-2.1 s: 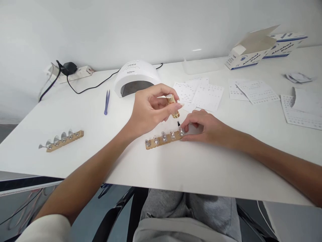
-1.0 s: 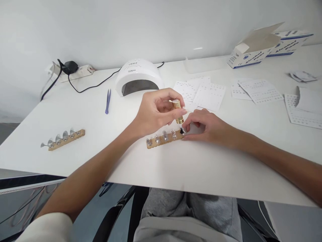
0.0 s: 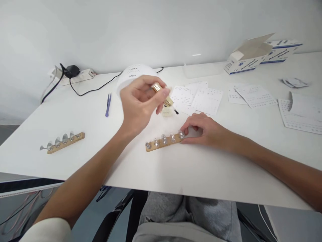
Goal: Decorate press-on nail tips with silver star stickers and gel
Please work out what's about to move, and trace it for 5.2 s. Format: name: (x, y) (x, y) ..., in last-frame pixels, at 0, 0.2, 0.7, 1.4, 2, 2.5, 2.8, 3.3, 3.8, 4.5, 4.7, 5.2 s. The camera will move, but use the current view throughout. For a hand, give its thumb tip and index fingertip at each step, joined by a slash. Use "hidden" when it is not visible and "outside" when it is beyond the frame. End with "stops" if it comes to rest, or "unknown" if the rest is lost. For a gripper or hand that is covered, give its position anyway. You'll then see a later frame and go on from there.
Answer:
gold gel polish brush cap: (164, 96) (151, 84) (154, 89) (157, 91) (156, 95) (173, 115) (169, 110) (172, 114) (177, 120) (170, 112) (175, 121) (168, 112)
left hand: (174, 91)/(165, 91) (159, 76)/(153, 78) (161, 83)/(158, 82) (164, 85)/(160, 84) (162, 86)/(162, 87) (182, 113)/(182, 111) (179, 106)/(178, 105) (182, 112)/(182, 109) (186, 117)/(186, 113) (181, 110)/(178, 108) (185, 119)/(182, 118) (180, 111)/(175, 109)

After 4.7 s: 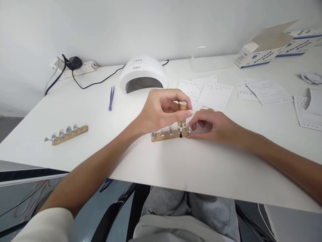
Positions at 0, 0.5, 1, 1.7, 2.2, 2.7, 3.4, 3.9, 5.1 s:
gold gel polish brush cap: (182, 115) (175, 105) (179, 114) (174, 110) (177, 108) (173, 102) (180, 112) (173, 105) (181, 112)
left hand: (193, 114)/(190, 112) (188, 104)/(182, 103) (190, 114)/(187, 112) (187, 110)/(180, 106) (189, 107)/(183, 105) (181, 100)/(186, 89) (188, 117)/(191, 107) (180, 108)/(184, 97) (187, 114)/(190, 104)

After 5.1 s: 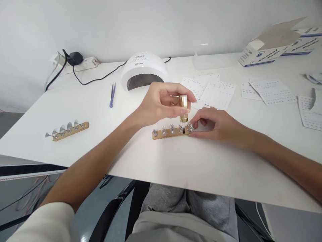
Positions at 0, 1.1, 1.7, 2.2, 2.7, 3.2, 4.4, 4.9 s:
gold gel polish brush cap: (184, 109) (175, 99) (178, 104) (181, 104) (183, 106) (173, 83) (174, 97) (165, 75)
left hand: (191, 112)/(194, 102) (183, 102)/(186, 92) (185, 107)/(189, 99) (189, 108)/(191, 100) (193, 110)/(194, 102) (181, 83)/(180, 74) (183, 98)/(188, 89) (172, 74)/(172, 65)

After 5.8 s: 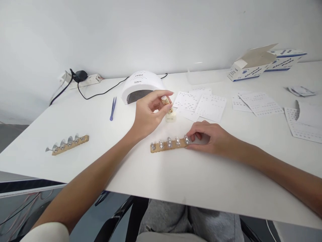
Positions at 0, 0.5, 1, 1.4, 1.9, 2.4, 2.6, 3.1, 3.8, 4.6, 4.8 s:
gold gel polish brush cap: (167, 106) (161, 98) (161, 107) (171, 124) (169, 121) (169, 120) (173, 126) (168, 119) (170, 119) (169, 119) (169, 117)
left hand: (172, 105)/(175, 94) (167, 96)/(166, 87) (167, 104)/(169, 99) (181, 126)/(181, 123) (178, 123)/(179, 120) (176, 120)/(179, 116) (181, 126)/(183, 123) (176, 118)/(180, 114) (178, 120)/(180, 116) (177, 119)/(181, 115) (179, 115)/(178, 112)

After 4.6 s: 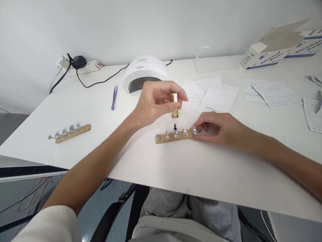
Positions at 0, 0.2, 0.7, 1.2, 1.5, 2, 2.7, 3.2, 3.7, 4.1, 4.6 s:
gold gel polish brush cap: (175, 106) (175, 104) (180, 114) (177, 110) (172, 103) (173, 103) (175, 108) (176, 109) (177, 113) (175, 108) (176, 115)
left hand: (184, 107)/(188, 102) (186, 102)/(185, 99) (192, 115)/(190, 111) (191, 108)/(187, 106) (183, 100)/(182, 99) (183, 100)/(188, 95) (185, 109)/(186, 105) (186, 107)/(186, 104) (189, 113)/(187, 111) (185, 107)/(184, 105) (190, 114)/(186, 112)

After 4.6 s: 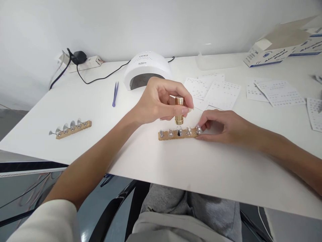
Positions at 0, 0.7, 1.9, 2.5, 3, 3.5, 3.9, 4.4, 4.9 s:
gold gel polish brush cap: (179, 111) (174, 101) (182, 109) (163, 73) (167, 78) (179, 89) (178, 87) (175, 78) (160, 71)
left hand: (193, 110)/(189, 108) (185, 100)/(183, 98) (193, 109)/(195, 108) (173, 65)/(171, 62) (173, 73)/(177, 66) (187, 88)/(198, 80) (182, 84)/(187, 76) (184, 72)/(187, 59) (164, 54)/(166, 53)

